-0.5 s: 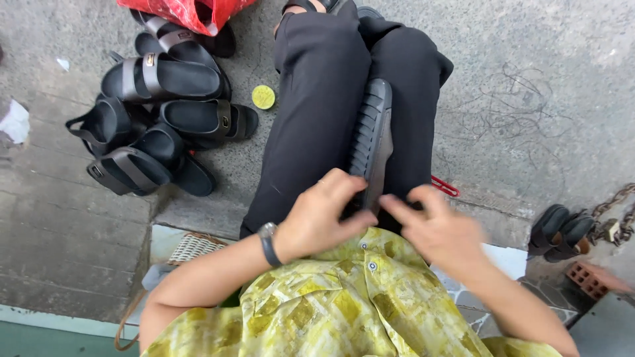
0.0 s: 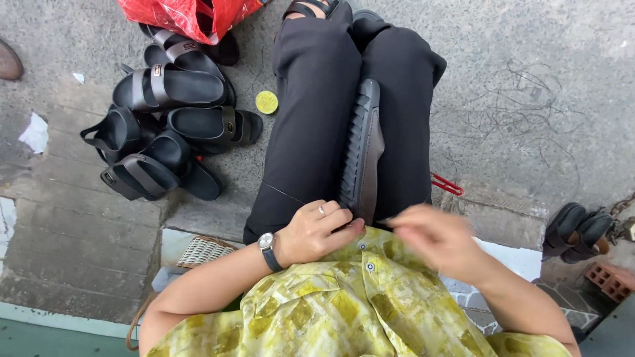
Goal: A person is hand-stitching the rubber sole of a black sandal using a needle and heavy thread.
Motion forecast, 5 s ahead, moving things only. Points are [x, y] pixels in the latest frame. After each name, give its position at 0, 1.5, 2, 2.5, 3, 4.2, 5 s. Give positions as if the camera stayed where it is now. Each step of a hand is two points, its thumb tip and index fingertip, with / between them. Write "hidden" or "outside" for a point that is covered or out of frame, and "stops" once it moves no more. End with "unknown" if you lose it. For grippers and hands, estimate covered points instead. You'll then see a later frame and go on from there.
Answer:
stitching awl needle: [389, 222] hidden [397, 193] hidden hidden [393, 222] [382, 227]
heavy dark thread: [283, 193] [419, 153] [411, 164] hidden hidden [400, 180] [408, 197]
left hand: [363, 222]/[353, 230] [320, 96]/[331, 124] [356, 212]/[357, 147] [363, 215]/[368, 154] [359, 214]/[361, 153] [377, 217]/[379, 216] [372, 223]/[360, 234]
right hand: [414, 229]/[400, 223] [397, 210]/[386, 197] [396, 204]/[375, 188] [379, 205]/[375, 189] [383, 200]/[367, 186] [414, 229]/[395, 219] [395, 229]/[387, 230]

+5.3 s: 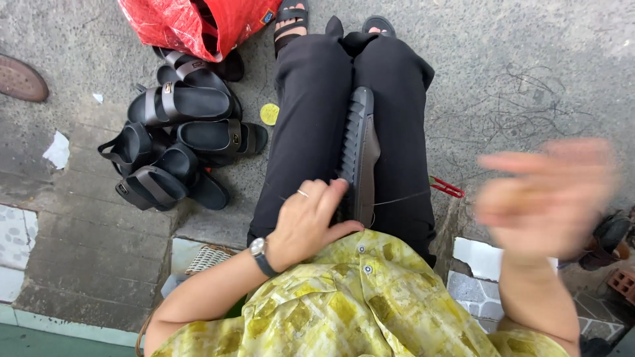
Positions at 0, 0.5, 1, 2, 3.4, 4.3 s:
black sandal with ridged rubber sole: [359, 159] [359, 152] [359, 152] [364, 146] [361, 172] [359, 153]
stitching awl needle: [382, 217] [395, 204] [398, 196] hidden hidden [381, 215]
heavy dark thread: [399, 199] hidden hidden hidden hidden [289, 188]
left hand: [361, 221]/[345, 194] [325, 91]/[347, 128] unknown
right hand: [570, 196]/[580, 151] [379, 202]/[370, 201] [399, 201]/[372, 188] [378, 199]/[373, 186] unknown

